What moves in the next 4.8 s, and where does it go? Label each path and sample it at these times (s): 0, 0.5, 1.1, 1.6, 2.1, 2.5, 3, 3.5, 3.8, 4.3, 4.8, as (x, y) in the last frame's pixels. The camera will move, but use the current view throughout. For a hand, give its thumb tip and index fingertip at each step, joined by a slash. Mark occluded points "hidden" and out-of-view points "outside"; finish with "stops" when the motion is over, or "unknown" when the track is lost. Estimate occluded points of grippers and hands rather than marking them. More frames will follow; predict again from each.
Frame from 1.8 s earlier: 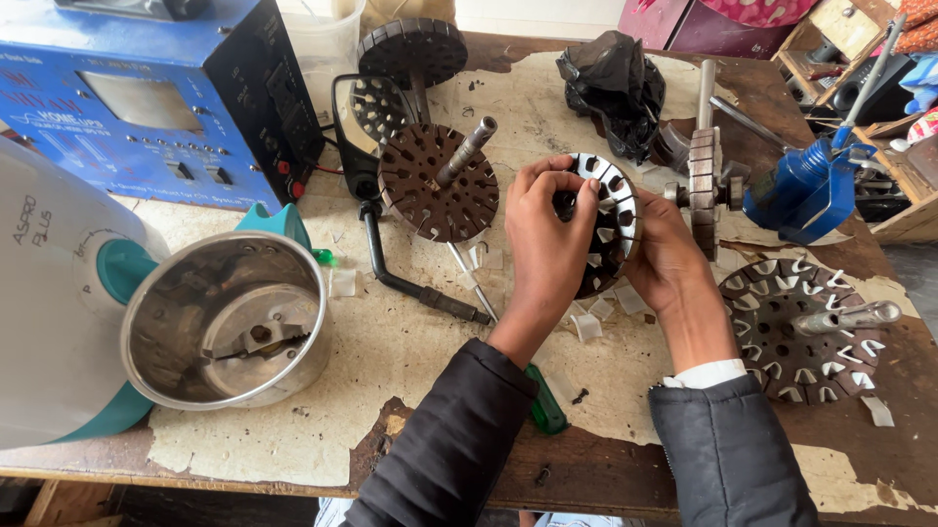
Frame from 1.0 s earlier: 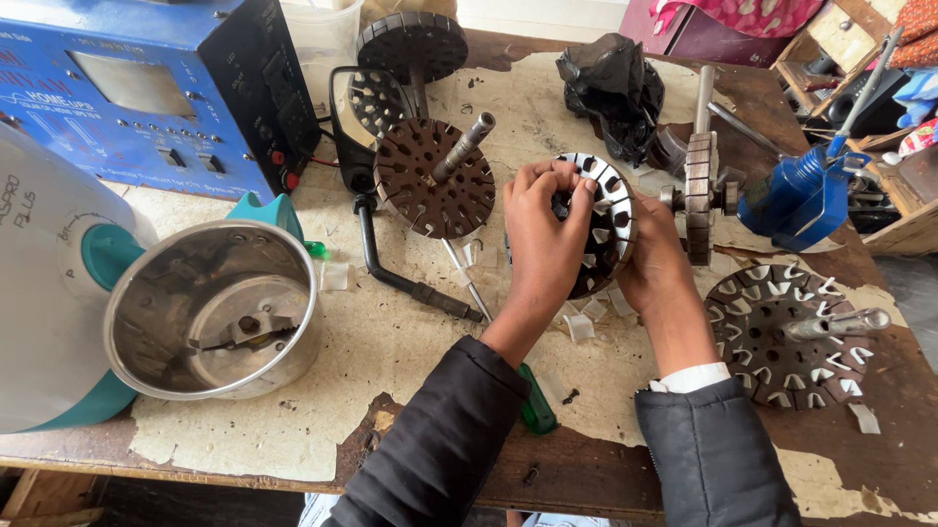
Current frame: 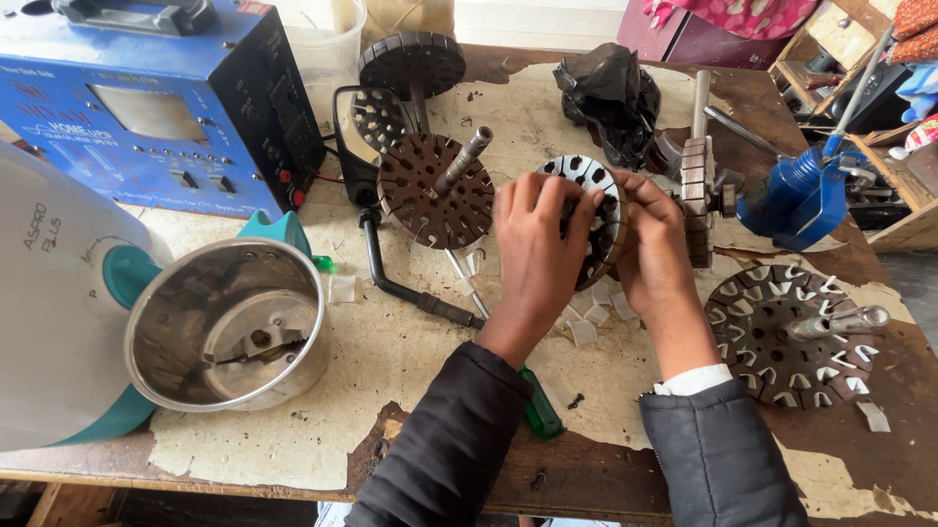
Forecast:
left hand: (594, 194)/(574, 196) (576, 195)/(582, 175) (587, 191)/(579, 186) (582, 189)/(577, 186) (591, 186)/(581, 192) (590, 187)/(578, 194) (590, 186)/(575, 197) (586, 189)/(574, 198) (586, 195)/(573, 197) (592, 198)/(587, 187) (589, 195)/(584, 189)
right hand: (624, 197)/(608, 174) (611, 208)/(604, 173) (612, 197)/(605, 186) (608, 202)/(597, 179) (616, 197)/(609, 185) (618, 193)/(609, 188) (609, 193)/(606, 187) (604, 200)/(605, 192) stops

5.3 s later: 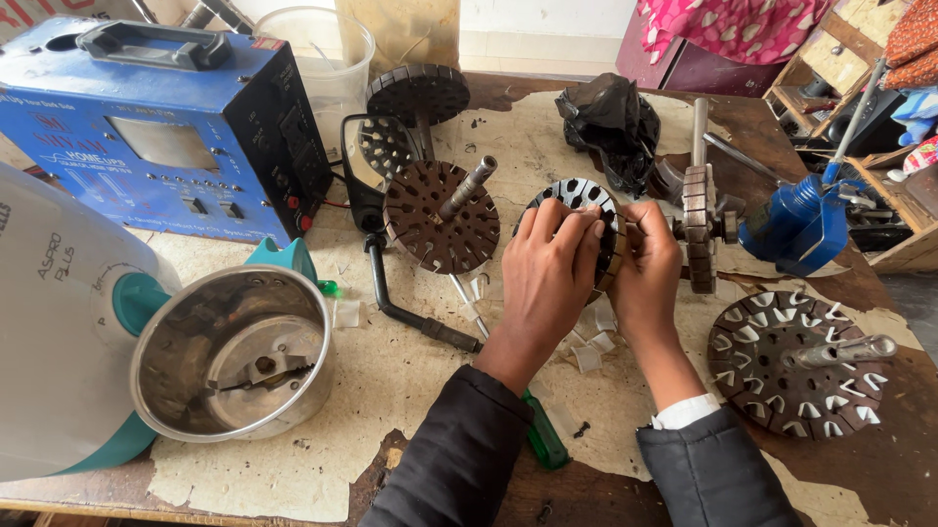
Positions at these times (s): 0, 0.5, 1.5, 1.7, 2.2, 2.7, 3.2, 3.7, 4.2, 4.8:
left hand: (598, 225)/(595, 210) (601, 228)/(585, 211) (597, 224)/(585, 210) (597, 225)/(586, 208) (599, 227)/(592, 208) (604, 231)/(593, 212) (601, 223)/(594, 212) (581, 210)/(584, 208) (584, 228)/(582, 213) (596, 219)/(590, 215)
right hand: (608, 222)/(609, 219) (601, 217)/(604, 215) (607, 220)/(603, 212) (604, 220)/(606, 213) (605, 221)/(609, 215) (605, 222)/(611, 213) (607, 225)/(611, 213) (621, 235)/(635, 196) (614, 226)/(610, 203) (611, 237)/(608, 211)

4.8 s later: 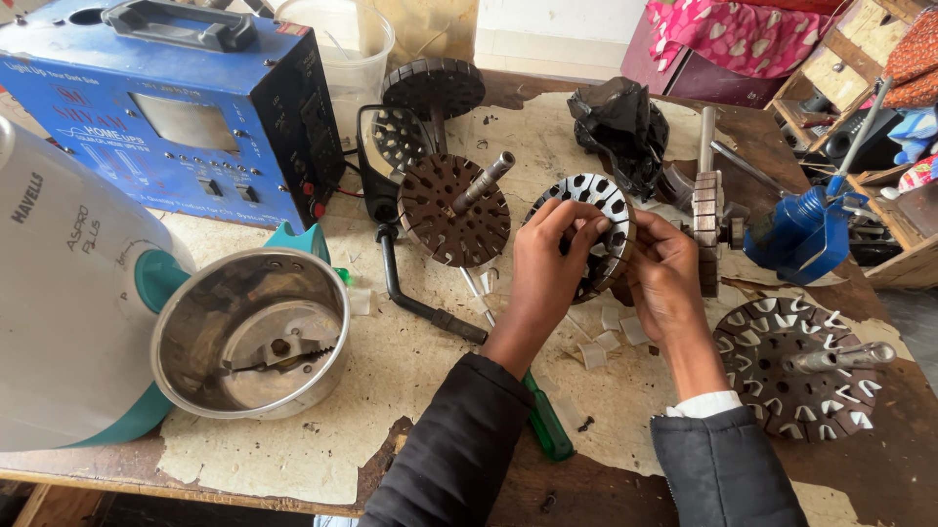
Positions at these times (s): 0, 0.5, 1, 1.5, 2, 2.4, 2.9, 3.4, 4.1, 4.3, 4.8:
slotted metal fan stator disc: (582, 237) (586, 240) (584, 233) (586, 224) (586, 227) (583, 229) (584, 227) (587, 211) stops
left hand: (601, 221)/(595, 216) (611, 228)/(607, 220) (594, 224)/(600, 205) (594, 226)/(589, 214) (600, 223)/(593, 213) (600, 227)/(592, 219) (576, 237)/(596, 217) (585, 220)/(585, 202) (588, 221)/(590, 216) (585, 222)/(585, 218) (593, 233)/(592, 222)
right hand: (614, 239)/(612, 213) (631, 227)/(629, 223) (623, 225)/(631, 202) (606, 247)/(607, 220) (615, 236)/(609, 226) (618, 238)/(626, 239) (623, 234)/(623, 238) (604, 240)/(604, 209) (602, 236)/(609, 240) (602, 235)/(609, 240) (618, 237)/(619, 247)

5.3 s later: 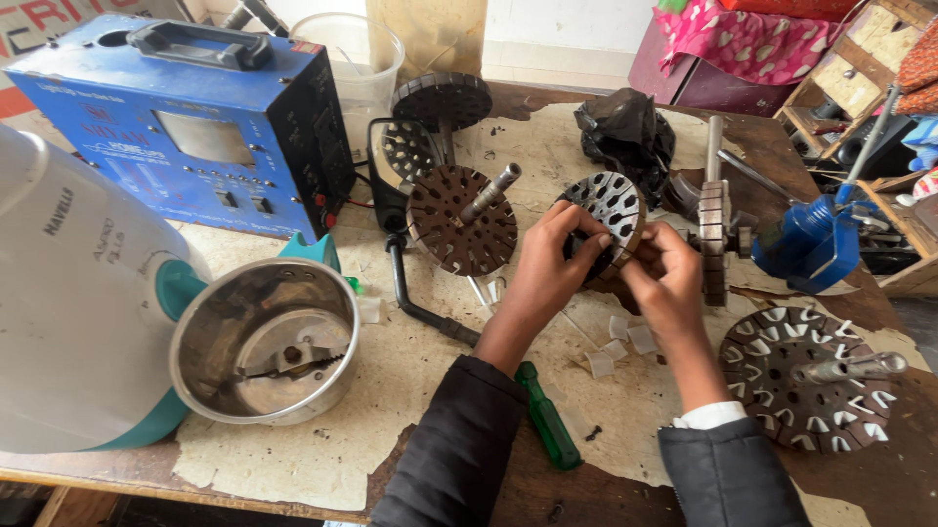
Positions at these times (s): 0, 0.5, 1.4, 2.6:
slotted metal fan stator disc: (599, 228) (597, 230) (594, 230) (595, 248)
left hand: (605, 240)/(596, 233) (605, 240)/(597, 232) (600, 248)/(600, 241) (573, 310)/(607, 256)
right hand: (620, 254)/(619, 239) (625, 260)/(623, 259) (625, 259)/(625, 257) (604, 310)/(594, 279)

